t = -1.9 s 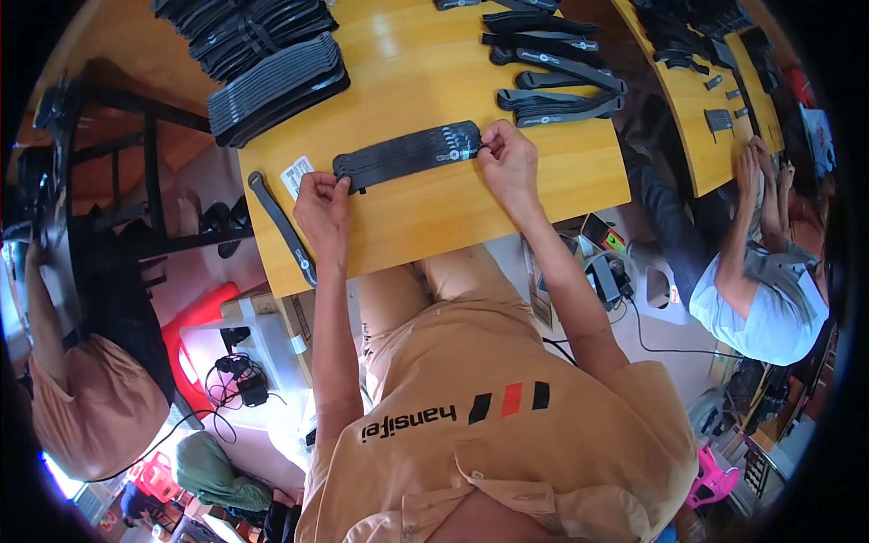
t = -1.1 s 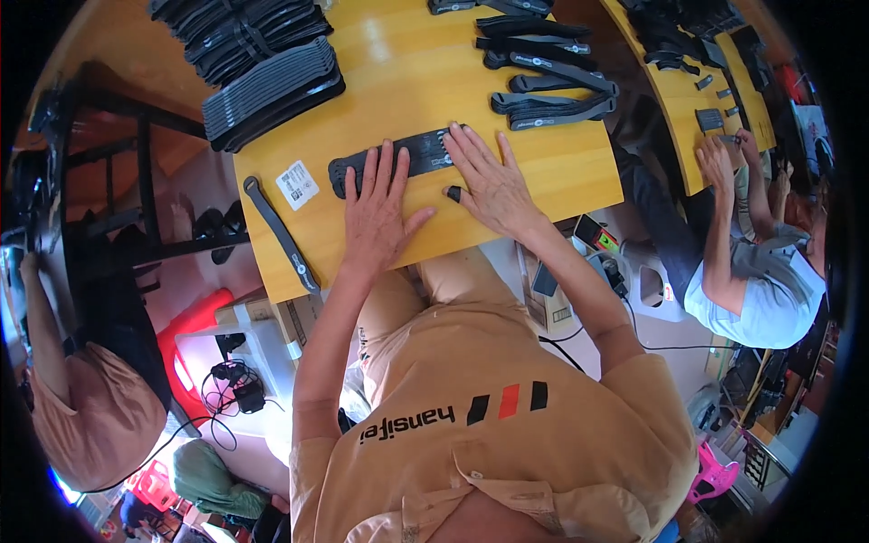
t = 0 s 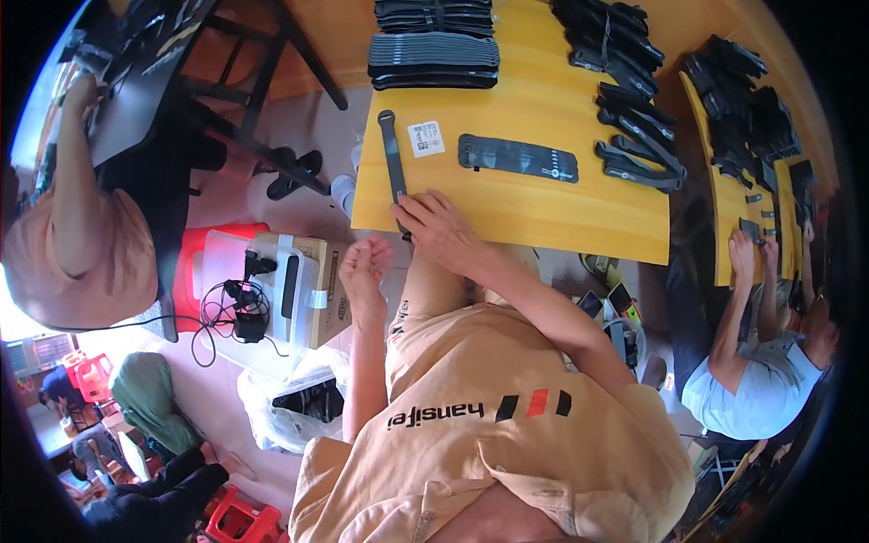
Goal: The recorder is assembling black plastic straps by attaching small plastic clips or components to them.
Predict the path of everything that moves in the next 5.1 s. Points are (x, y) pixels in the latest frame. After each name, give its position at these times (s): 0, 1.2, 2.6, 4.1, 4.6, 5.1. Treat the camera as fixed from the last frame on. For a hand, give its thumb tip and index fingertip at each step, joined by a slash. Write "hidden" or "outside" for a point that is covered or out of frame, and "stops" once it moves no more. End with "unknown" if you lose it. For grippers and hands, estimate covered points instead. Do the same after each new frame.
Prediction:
black strap with white logo: (394, 166) (438, 170) (390, 202) (465, 229) (459, 240) (302, 258)
left hand: (362, 240)/(374, 236) (480, 228)/(479, 219) (463, 239)/(454, 260) (470, 295)/(467, 319) (449, 265)/(452, 308) (212, 296)/(220, 321)
right hand: (418, 234)/(398, 206) (509, 255)/(506, 239) (476, 250)/(471, 237) (483, 297)/(476, 313) (463, 281)/(473, 296) (689, 211)/(675, 211)

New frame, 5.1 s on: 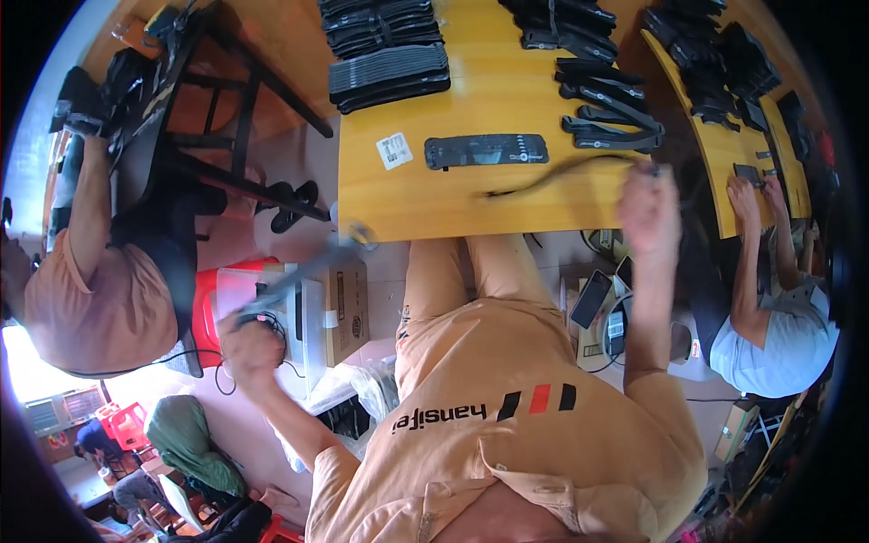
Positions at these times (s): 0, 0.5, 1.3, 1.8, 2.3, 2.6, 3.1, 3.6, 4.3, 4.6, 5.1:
black strap with white logo: (299, 276) (317, 199) (367, 185) stops
black strap with white logo: (563, 168) (556, 276) (574, 264) (500, 216) (488, 171) stops
left hand: (222, 318)/(231, 339) (315, 250)/(337, 267) (435, 239)/(442, 241) (456, 226)/(455, 228) (435, 176)/(432, 179) (437, 171)/(432, 174) stops
right hand: (665, 163)/(649, 165) (609, 262)/(601, 272) (585, 266)/(558, 257) (569, 212)/(557, 204) (549, 175)/(547, 169) (550, 172)/(546, 163) stops

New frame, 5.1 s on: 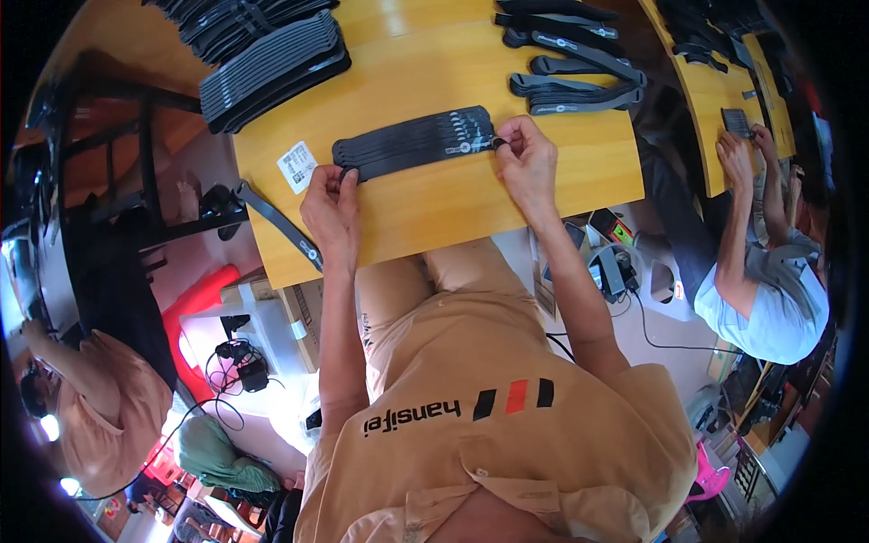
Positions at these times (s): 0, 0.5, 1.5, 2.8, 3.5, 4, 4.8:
black strap with white logo: (280, 221) (280, 221) (280, 221) (298, 256) (301, 244) (296, 244) (301, 252)
left hand: (352, 173)/(345, 177) (353, 172)/(341, 175) (430, 165)/(390, 118) (343, 274)/(354, 261) (376, 269)/(376, 262) (376, 272)/(373, 267) (381, 273)/(386, 277)
right hand: (500, 145)/(502, 136) (501, 146)/(502, 136) (462, 153)/(458, 105) (384, 289)/(364, 279) (425, 286)/(405, 279) (422, 290)/(401, 282) (406, 284)/(399, 274)

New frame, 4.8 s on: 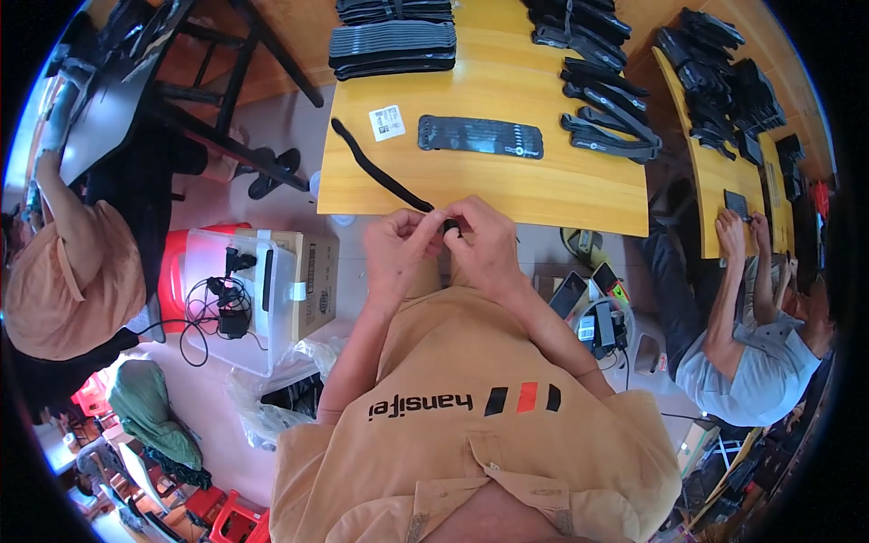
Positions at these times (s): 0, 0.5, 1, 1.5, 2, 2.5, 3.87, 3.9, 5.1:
black strap with white logo: (373, 172) (388, 187) (388, 180) (393, 181) (396, 196) (423, 201) (399, 232) (383, 228) (348, 161)
black strap with white logo: hidden hidden hidden hidden hidden hidden (422, 238) (414, 228) (482, 258)
left hand: (435, 211)/(434, 222) (429, 221)/(428, 237) (423, 225)/(417, 234) (413, 217)/(411, 234) (405, 227)/(404, 248) (412, 240)/(408, 262) (374, 217)/(366, 247) (352, 217)/(343, 246) (349, 206)/(365, 205)
right hand: (452, 228)/(451, 214) (439, 232)/(441, 220) (439, 230)/(440, 220) (431, 225)/(426, 216) (425, 237)/(424, 238) (434, 244)/(432, 262) (479, 211)/(470, 239) (498, 199)/(485, 224) (536, 236)/(535, 253)

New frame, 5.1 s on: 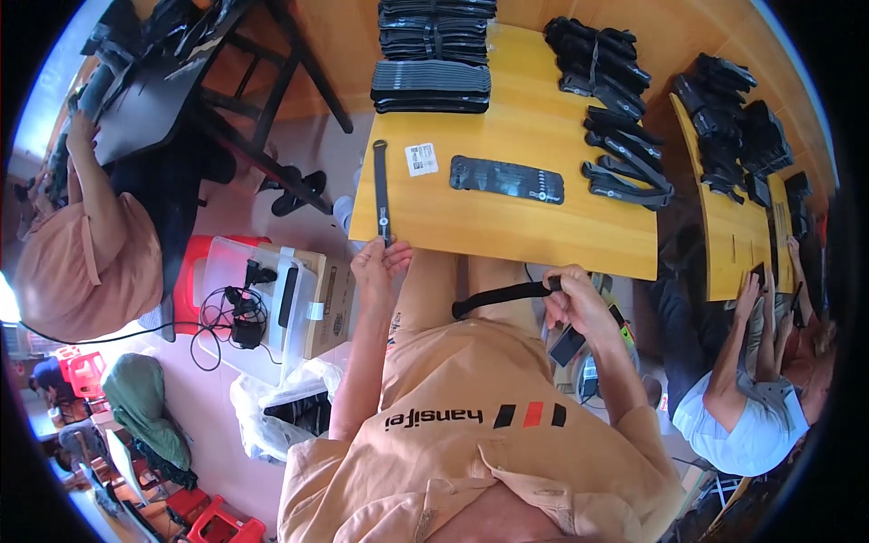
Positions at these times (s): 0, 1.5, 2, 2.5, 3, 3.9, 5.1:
black strap with white logo: (502, 295) (455, 221) (458, 218) (491, 273) (479, 262) (452, 241) (591, 262)
left hand: (378, 235)/(393, 236) (471, 230)/(495, 239) (477, 228)/(499, 236) (503, 304)/(499, 309) (502, 297)/(497, 292) (486, 298)/(486, 289) (588, 293)/(589, 296)
right hand: (553, 277)/(551, 293) (520, 281)/(512, 269) (522, 283)/(511, 269) (546, 305)/(543, 297) (525, 306)/(519, 295) (506, 302)/(507, 287) (600, 305)/(602, 298)

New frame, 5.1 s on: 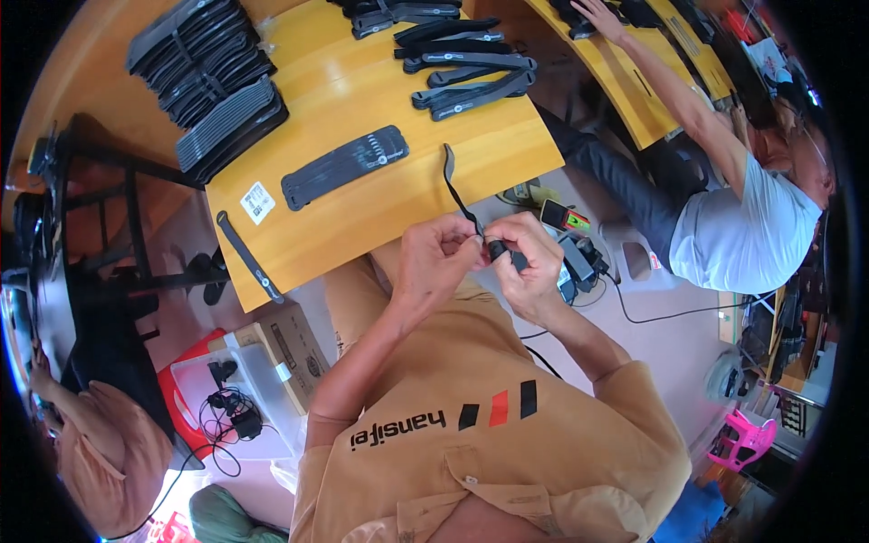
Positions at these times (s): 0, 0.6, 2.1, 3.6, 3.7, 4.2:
black strap with white logo: (460, 202) (431, 200) (431, 202) (461, 200) (467, 194) (491, 157)
left hand: (476, 237)/(480, 238) (476, 240)/(476, 242) (487, 220)/(485, 233) (474, 204)/(470, 214) (454, 197)/(440, 194) (432, 184)/(402, 141)
right hand: (497, 241)/(494, 234) (497, 239)/(488, 228) (500, 232)/(493, 219) (518, 232)/(530, 212) (526, 221)/(539, 201) (560, 175)/(567, 164)

